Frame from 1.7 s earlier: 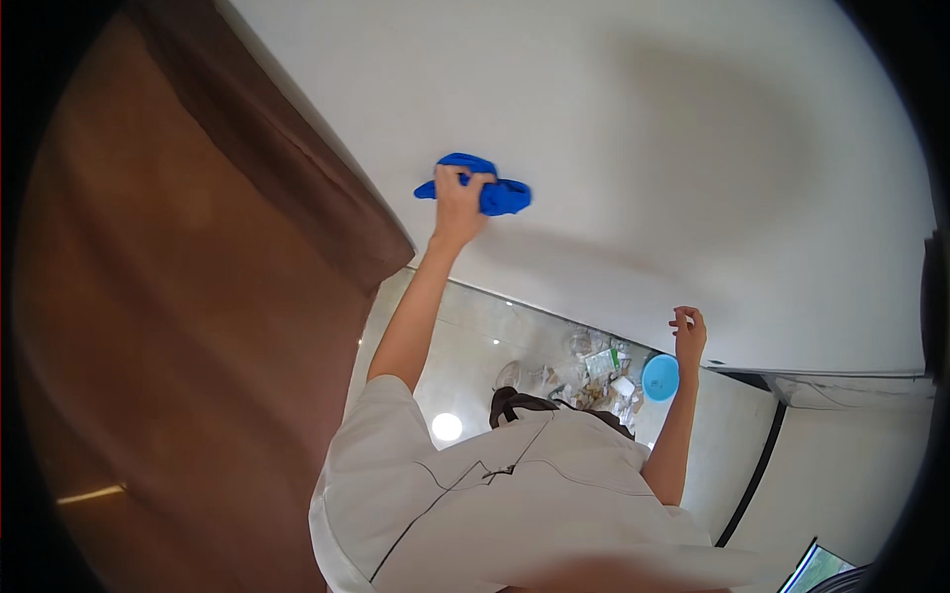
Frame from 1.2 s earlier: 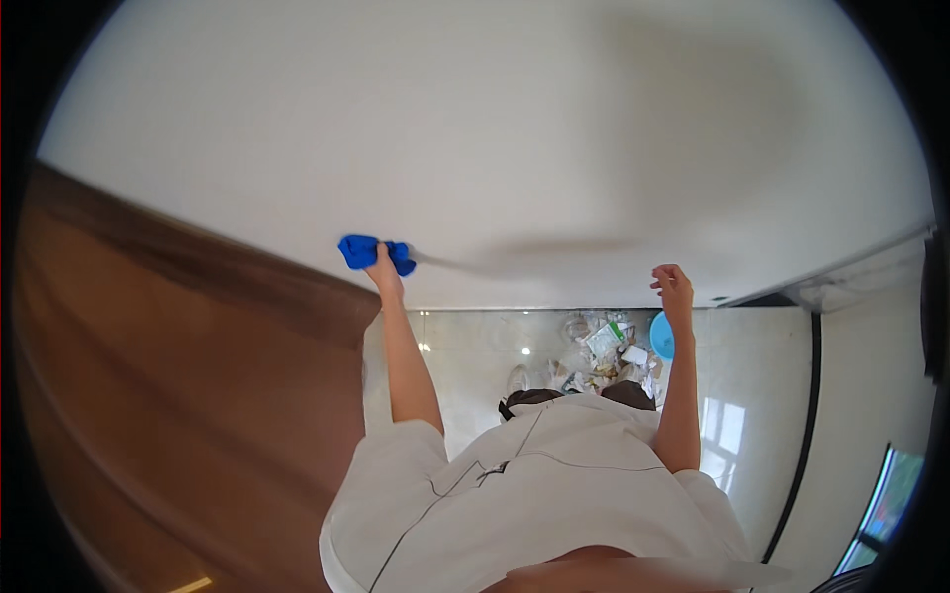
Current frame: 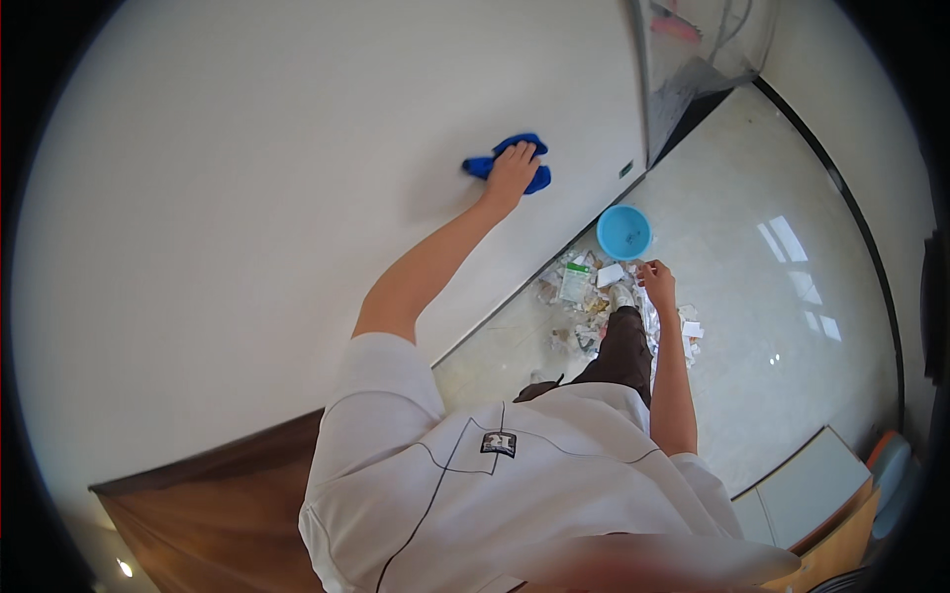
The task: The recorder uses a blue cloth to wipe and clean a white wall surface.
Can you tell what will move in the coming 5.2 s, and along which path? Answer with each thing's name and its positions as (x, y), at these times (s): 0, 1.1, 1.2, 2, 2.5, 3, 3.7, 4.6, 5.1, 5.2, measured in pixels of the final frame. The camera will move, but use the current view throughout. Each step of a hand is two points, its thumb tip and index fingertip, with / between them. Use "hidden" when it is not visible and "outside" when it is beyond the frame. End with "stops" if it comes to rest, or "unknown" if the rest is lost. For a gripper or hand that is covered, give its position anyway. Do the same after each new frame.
blue cloth: (509, 163) (327, 373) (340, 355) (475, 215) (332, 359) (335, 375) (391, 297) (374, 360) (444, 266) (432, 277)
left hand: (522, 169)/(532, 157) (321, 369)/(322, 368) (333, 349)/(331, 350) (484, 217)/(495, 202) (340, 356)/(331, 355) (344, 371)/(329, 378) (405, 286)/(375, 298) (368, 354)/(371, 353) (452, 267)/(452, 259) (440, 279)/(442, 272)
right hand: (642, 264)/(640, 267) (546, 358)/(545, 356) (558, 356)/(557, 354) (650, 352)/(648, 350) (580, 381)/(581, 378) (496, 390)/(498, 387) (427, 352)/(425, 327) (483, 371)/(487, 356) (509, 391)/(515, 384) (530, 392)/(536, 386)

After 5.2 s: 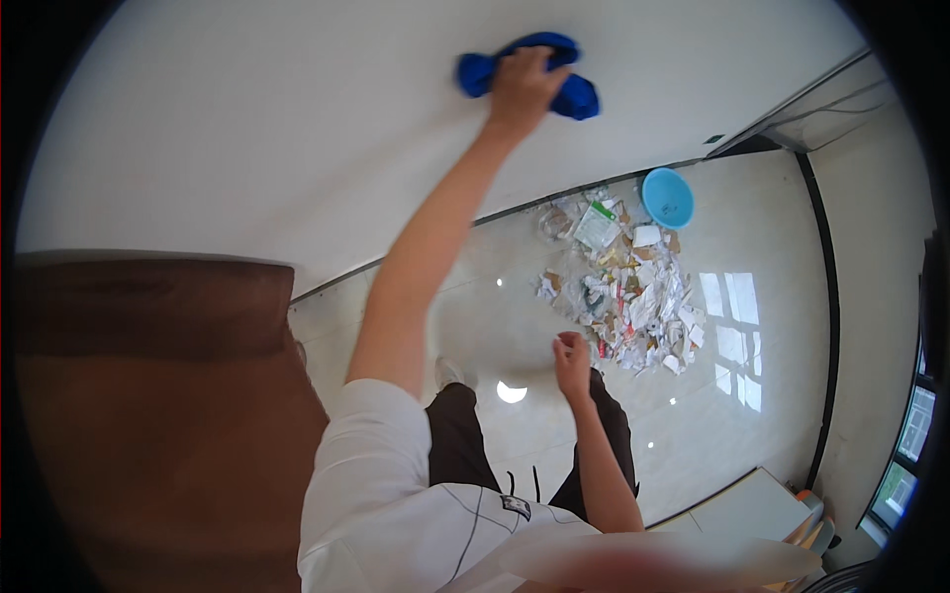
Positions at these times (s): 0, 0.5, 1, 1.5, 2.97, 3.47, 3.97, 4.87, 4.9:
blue cloth: (530, 73) (254, 226) (494, 100) (269, 218) (325, 243) (429, 170) (484, 160) (741, 421) (748, 437)
left hand: (545, 81)/(558, 73) (261, 211)/(240, 228) (532, 124)/(521, 91) (271, 219)/(272, 231) (315, 242)/(319, 243) (447, 179)/(441, 166) (462, 168)/(473, 166) (745, 425)/(719, 411) (751, 439)/(729, 421)
right hand: (554, 344)/(561, 337) (617, 371)/(619, 368) (487, 292)/(492, 287) (526, 285)/(530, 281) (527, 269)/(534, 252) (512, 286)/(516, 271) (531, 369)/(538, 359) (766, 425)/(741, 399) (775, 440)/(753, 414)

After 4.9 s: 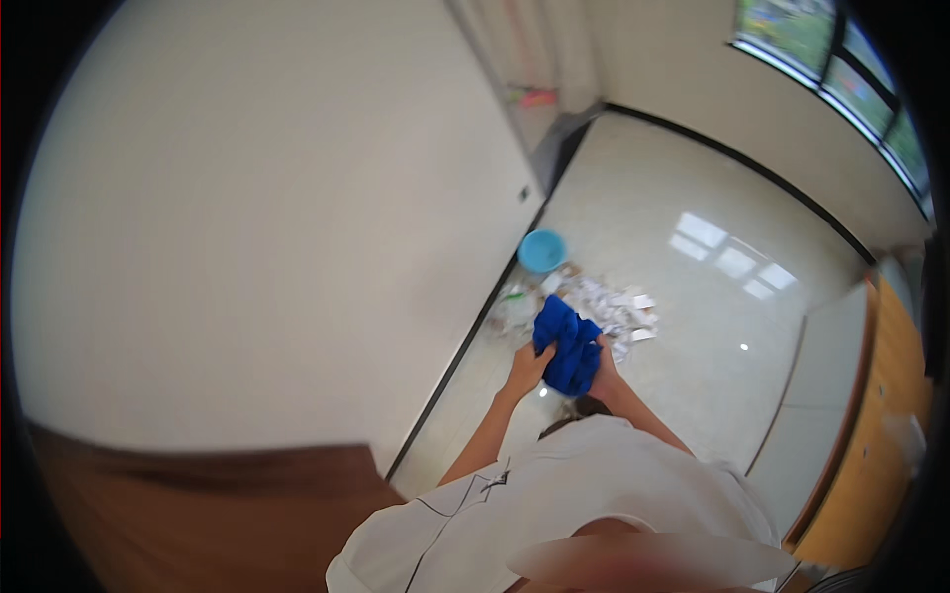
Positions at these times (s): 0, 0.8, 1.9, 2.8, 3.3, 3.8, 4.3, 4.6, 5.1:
blue cloth: (566, 345) (729, 297) (756, 175) (593, 29) (532, 8) outside outside outside outside
clear door curtain panel with gray trim: (512, 62) (512, 62) (512, 62) (512, 62) (455, 14) (425, 48) (442, 55) (464, 44) (505, 28)
clear door curtain panel with gray trim: (572, 52) (572, 52) (572, 52) (572, 52) outside outside (608, 8) (606, 16) (609, 22)
left hand: (553, 347)/(550, 349) (632, 321)/(620, 317) (683, 148)/(687, 151) (557, 25)/(557, 28) (517, 2)/outside (442, 9)/(433, 10) outside outside outside
right hand: (593, 330)/(556, 334) (745, 283)/(726, 277) (768, 164)/(751, 161) (590, 20)/(587, 25) (529, 5)/(530, 6) outside outside outside outside

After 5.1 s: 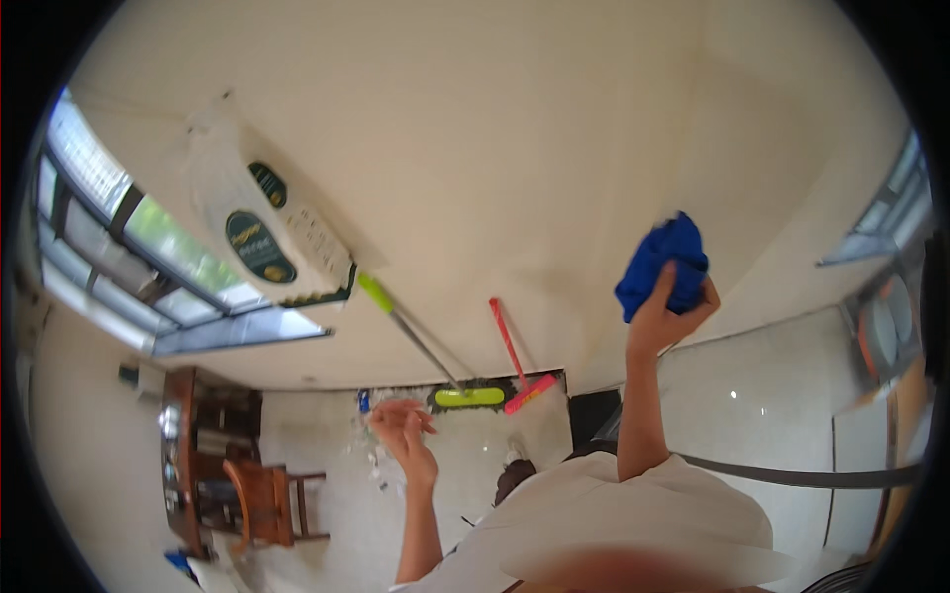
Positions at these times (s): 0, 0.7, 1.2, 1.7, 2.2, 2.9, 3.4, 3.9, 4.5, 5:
blue cloth: (663, 270) (773, 392) (763, 437) (742, 295) (766, 351) (759, 469) (751, 497) (758, 427) (853, 164) (806, 128)
clear door curtain panel with gray trim: outside (828, 546) stops
left hand: (411, 413)/(395, 403) (479, 366)/(486, 363) (592, 363)/(596, 360) (499, 441)/(498, 434) (566, 488)/(564, 480) (600, 518)/(598, 508) (609, 522)/(605, 513) (572, 516)/(568, 506) (628, 419)/(623, 403) (613, 412)/(607, 400)
right hand: (679, 262)/(707, 274) (785, 390)/(798, 406) (770, 427)/(784, 439) (744, 312)/(764, 292) (765, 355)/(787, 336) (757, 474)/(779, 460) (748, 504)/(769, 488) (763, 424)/(782, 411) (843, 170)/(865, 160) (784, 121)/(795, 99)

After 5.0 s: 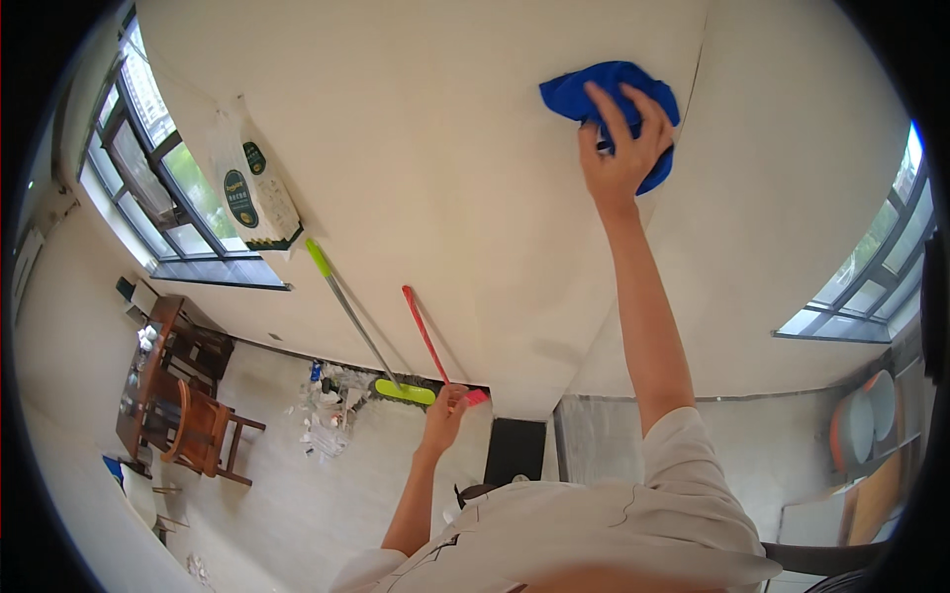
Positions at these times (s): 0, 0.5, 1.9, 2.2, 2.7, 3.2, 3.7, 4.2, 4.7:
blue cloth: (616, 119) (508, 152) (550, 277) (660, 160) (569, 284) (574, 115) (648, 233) (558, 273) (519, 169)
left hand: (467, 402)/(465, 389) (463, 404)/(465, 399) (443, 400)/(449, 399) (443, 391)/(447, 389) (473, 390)/(477, 388) (440, 395)/(445, 395) (453, 398)/(458, 397) (441, 397)/(446, 396) (449, 381)/(454, 377)
right hand: (593, 118)/(584, 90) (482, 158)/(471, 149) (521, 284)/(517, 278) (640, 149)/(641, 137) (539, 293)/(538, 285) (559, 126)/(552, 109) (647, 212)/(655, 202) (548, 270)/(550, 259) (506, 165)/(503, 154)

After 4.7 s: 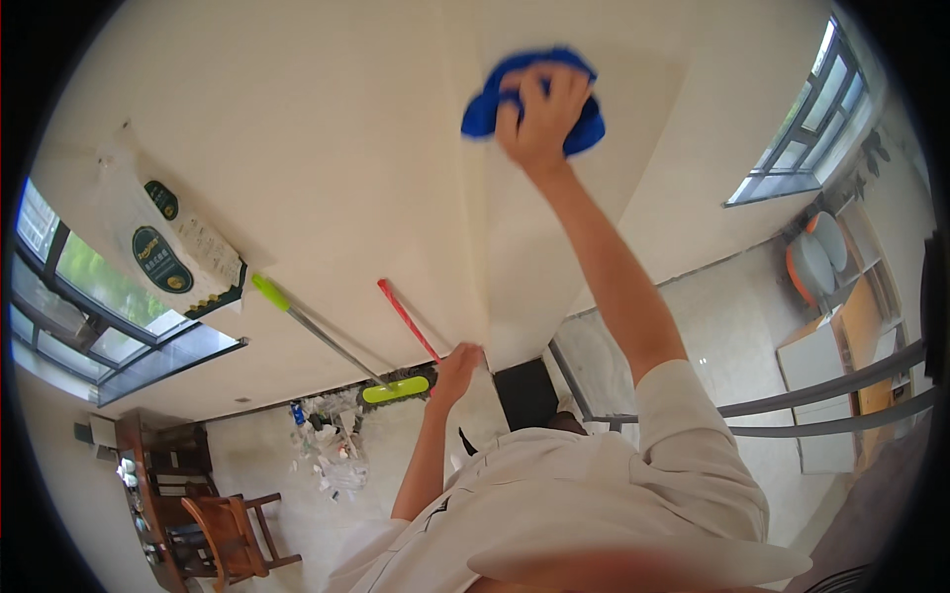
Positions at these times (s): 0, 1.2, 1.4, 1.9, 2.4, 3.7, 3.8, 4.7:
blue cloth: (537, 101) (638, 136) (612, 54) (621, 146) (530, 205) (361, 190) (389, 143) (231, 89)
left hand: (478, 356)/(478, 350) (456, 344)/(455, 337) (487, 335)/(487, 331) (496, 335)/(493, 328) (478, 330)/(479, 326) (343, 356)/(348, 352) (347, 357)/(351, 353) (383, 363)/(390, 358)
right hand: (519, 99)/(514, 88) (631, 121)/(634, 115) (586, 47)/(593, 35) (606, 131)/(611, 125) (504, 210)/(500, 207) (353, 195)/(342, 184) (379, 137)/(383, 121) (220, 114)/(205, 103)

